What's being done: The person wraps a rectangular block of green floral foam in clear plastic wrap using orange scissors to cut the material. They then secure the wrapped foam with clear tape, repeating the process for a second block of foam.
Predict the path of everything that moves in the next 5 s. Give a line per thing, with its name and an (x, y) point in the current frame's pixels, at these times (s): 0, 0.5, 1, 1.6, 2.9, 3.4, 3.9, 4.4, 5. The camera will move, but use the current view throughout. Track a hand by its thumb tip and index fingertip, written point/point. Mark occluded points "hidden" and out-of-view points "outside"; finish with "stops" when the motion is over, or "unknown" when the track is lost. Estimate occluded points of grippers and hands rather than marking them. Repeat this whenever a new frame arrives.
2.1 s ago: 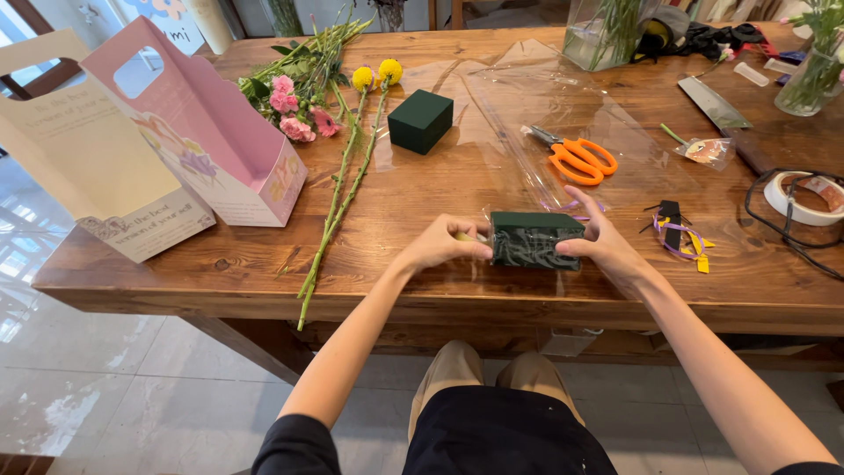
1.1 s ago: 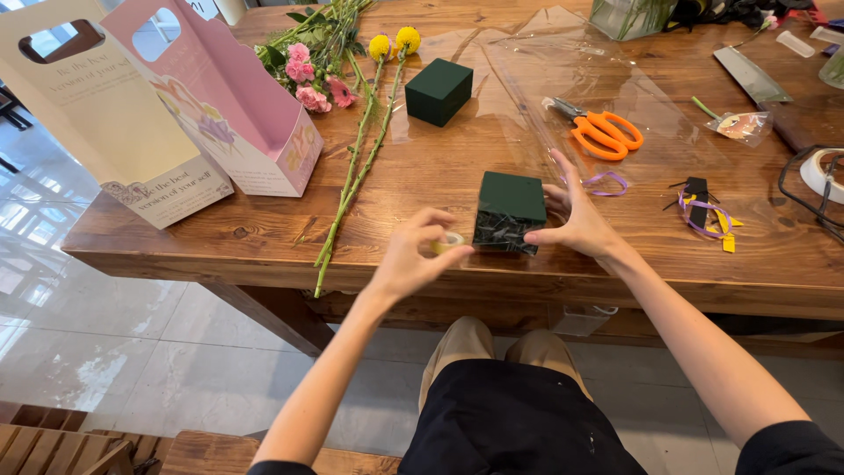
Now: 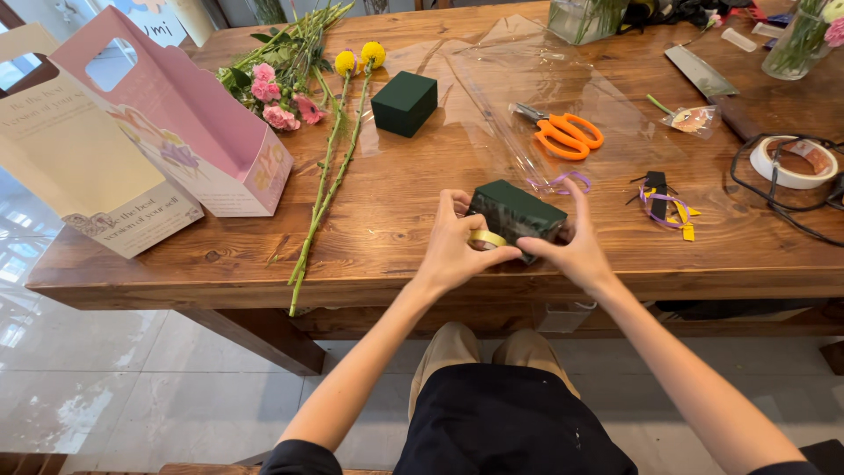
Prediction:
plastic-wrapped green foam block: (518, 218) (520, 220) (469, 221) (472, 226) (482, 213) (485, 219) (472, 220) (485, 207) (476, 212)
small roll of clear yellowish tape: (487, 240) (443, 212) (403, 231) (441, 274) (454, 255) (421, 216) (420, 245) (463, 260) (429, 220)
left hand: (515, 254)/(475, 246) (463, 224)/(444, 221) (432, 242)/(409, 237) (464, 292)/(439, 275) (474, 271)/(451, 262) (433, 233)/(414, 222) (446, 261)/(421, 255) (478, 277)/(457, 266) (453, 239)/(430, 227)
right hand: (520, 242)/(564, 176) (544, 226)/(564, 176) (499, 212)/(501, 167) (473, 263)/(508, 161) (468, 251)/(534, 165) (499, 260)/(521, 162) (507, 236)/(520, 134) (495, 264)/(512, 152) (497, 262)/(506, 155)

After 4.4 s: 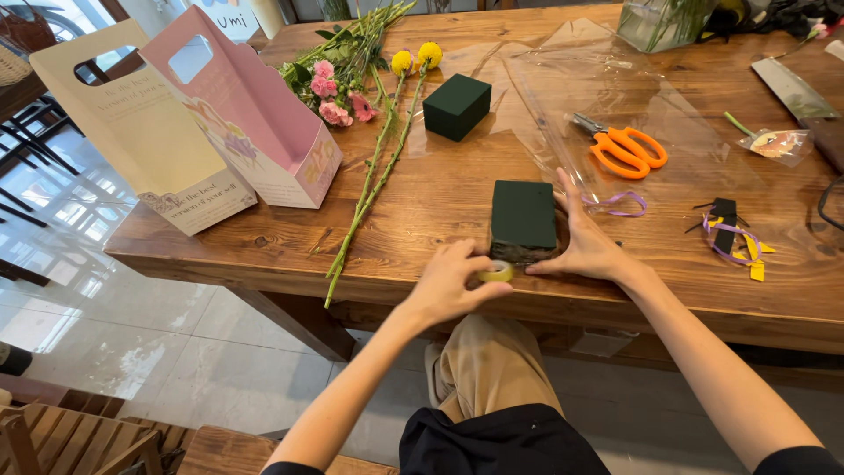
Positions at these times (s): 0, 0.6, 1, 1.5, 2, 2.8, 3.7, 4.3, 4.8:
plastic-wrapped green foam block: (524, 220) (514, 224) (509, 221) (512, 232) (494, 219) (496, 210) (493, 204) (494, 208) (483, 207)
small roll of clear yellowish tape: (494, 272) (465, 227) (468, 253) (455, 206) (450, 241) (450, 217) (439, 228) (433, 185) (435, 228)
left hand: (509, 292)/(488, 277) (487, 249)/(465, 234) (493, 262)/(469, 260) (470, 224)/(452, 206) (478, 244)/(444, 256) (470, 232)/(459, 223) (450, 241)/(432, 238) (448, 197)/(425, 192) (459, 236)/(441, 238)
right hand: (528, 279)/(558, 166) (531, 278)/(551, 168) (510, 266)/(553, 168) (525, 273)/(547, 163) (495, 272)/(567, 177) (509, 257)/(539, 155) (489, 244)/(549, 160) (501, 251)/(535, 166) (522, 225)/(538, 133)

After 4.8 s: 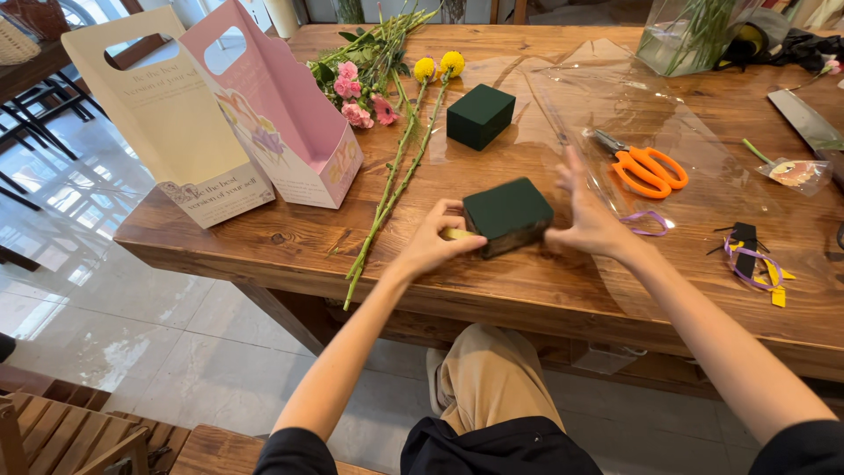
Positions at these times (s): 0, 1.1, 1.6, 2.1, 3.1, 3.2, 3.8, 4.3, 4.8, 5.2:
plastic-wrapped green foam block: (508, 216) (510, 213) (516, 216) (518, 217) (518, 222) (517, 231) (520, 219) (509, 211) stops
small roll of clear yellowish tape: (458, 235) (458, 224) (437, 227) (468, 216) (460, 215) (459, 225) (509, 262) (453, 234) stops
orange-handled scissors: (642, 166) (642, 166) (642, 166) (642, 166) (642, 166) (642, 166) (642, 166) (642, 166) (640, 166) (579, 276)
left hand: (483, 244)/(463, 245) (481, 229)/(448, 230) (456, 233)/(430, 233) (494, 225)/(469, 225) (480, 226)/(454, 219) (480, 246)/(458, 230) (522, 278)/(501, 272) (479, 238)/(452, 241) (473, 233)/(472, 221) (474, 233)/(474, 228)
right hand: (546, 237)/(569, 147) (500, 259)/(559, 174) (524, 266)/(549, 158) (537, 266)/(548, 164) (533, 264)/(562, 174) (543, 273)/(559, 175) (510, 265)/(572, 167) (545, 252)/(562, 156) (631, 172)/(650, 148) (550, 279)/(537, 280)

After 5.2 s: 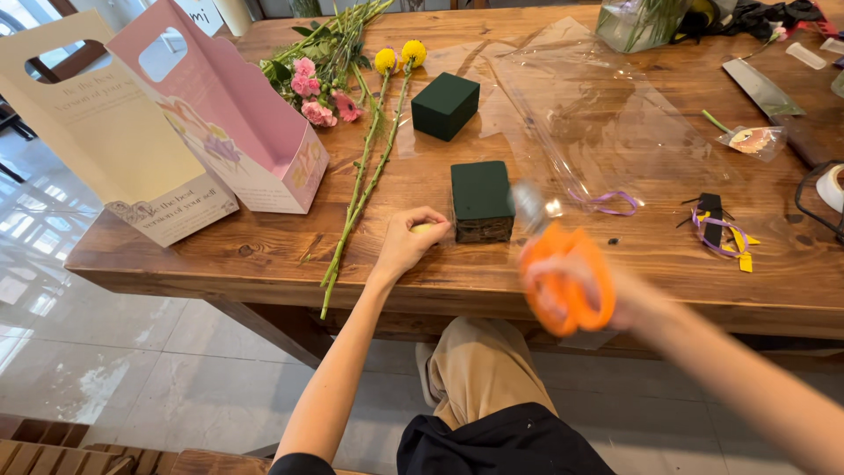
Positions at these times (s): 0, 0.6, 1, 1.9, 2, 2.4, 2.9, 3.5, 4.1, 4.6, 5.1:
small roll of clear yellowish tape: (423, 228) (417, 229) (413, 228) (399, 233) (398, 234) stops
orange-handled scissors: (558, 267) (488, 289) (481, 289) (593, 289) (633, 278) (686, 280) (594, 207) (572, 194) (564, 182) (550, 176) (600, 199)
left hand: (449, 229)/(449, 223) (441, 230)/(443, 233) (439, 229)/(438, 234) (415, 231)/(413, 232) (408, 235)/(402, 234) (448, 247)/(446, 223) (509, 225)/(446, 200) (495, 172)/(500, 167) (496, 167)/(498, 163) (495, 166)/(496, 163) (457, 143)/(443, 127)
right hand: (530, 271)/(517, 272) (471, 245)/(461, 288) (461, 245)/(456, 286) (556, 272)/(556, 285) (600, 275)/(604, 276) (649, 295)/(668, 280) (555, 227)/(573, 195) (533, 218)/(561, 188) (534, 210)/(556, 179) (525, 210)/(536, 171) (585, 215)/(601, 195)

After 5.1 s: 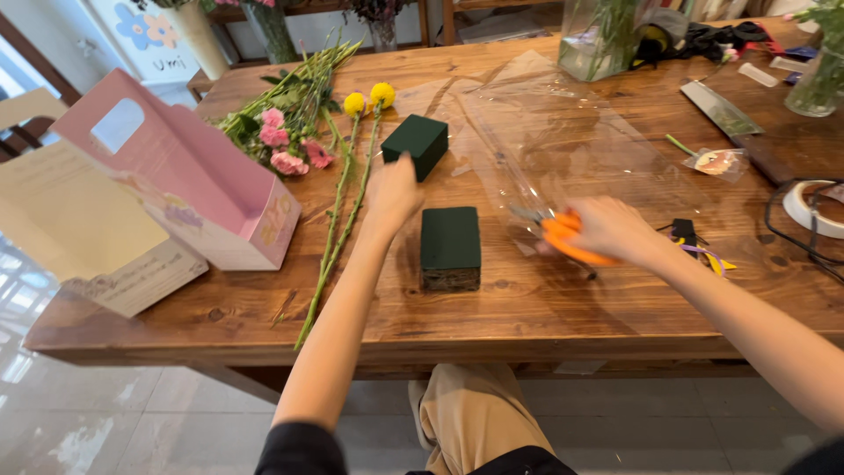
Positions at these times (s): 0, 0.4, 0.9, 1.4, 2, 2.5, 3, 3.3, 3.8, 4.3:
plastic-wrapped green foam block: (450, 248) (450, 248) (391, 222) (546, 141) (600, 140) stops
bare green foam block: (417, 145) (417, 145) (417, 145) (417, 145) (417, 145) (417, 145) (417, 145) (438, 159) (428, 134) (396, 97)
orange-handled scissors: (563, 234) (616, 281) (616, 236) (698, 193) (534, 189) (524, 184) (538, 186) (531, 174) (523, 181) (508, 186)
pair of yellow pompon flowers: (343, 202) (343, 202) (343, 202) (343, 202) (343, 202) (326, 214) (314, 207) stops
clear plastic wrap sheet: (543, 141) (543, 141) (543, 141) (543, 141) (543, 141) (543, 141) (543, 141) (519, 143) (506, 144) (491, 146)
left hand: (421, 184)/(407, 169) (482, 282)/(430, 199) (392, 254)/(351, 179) (556, 153)/(482, 107) (384, 173)/(383, 170) (353, 199)/(351, 179) (421, 147)/(387, 117) (454, 173)/(424, 125) (435, 153)/(414, 89) (393, 117)/(377, 48)
right hand: (552, 248)/(566, 227) (609, 296)/(605, 261) (610, 252)/(600, 223) (660, 192)/(665, 186) (525, 204)/(526, 177) (524, 201)/(513, 170) (541, 205)/(525, 170) (534, 190)/(511, 158) (524, 195)/(505, 168) (502, 201)/(493, 180)

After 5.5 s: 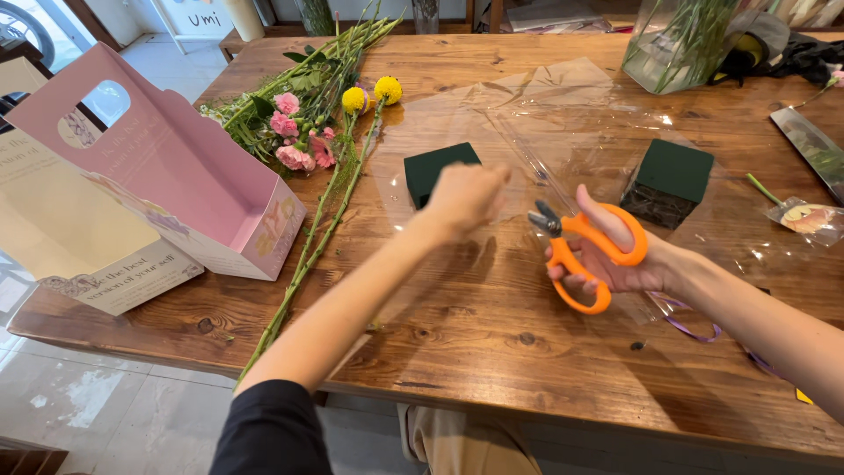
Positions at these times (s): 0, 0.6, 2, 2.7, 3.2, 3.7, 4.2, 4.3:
orange-handled scissors: (589, 248) (542, 248) (558, 218) (539, 198) (519, 164) (507, 136) (536, 112) (534, 107)
left hand: (504, 201)/(503, 182) (505, 219)/(505, 216) (512, 215)/(505, 210) (505, 211)/(505, 212) (503, 212)/(505, 212) (517, 218)/(519, 215) (503, 133)/(508, 135) (501, 136)/(504, 132)
right hand: (578, 183)/(550, 259) (553, 188)/(512, 247) (536, 168)/(537, 230) (517, 149)/(519, 208) (492, 121)/(501, 178) (477, 92)/(491, 151) (509, 104)/(516, 132) (503, 100)/(514, 131)

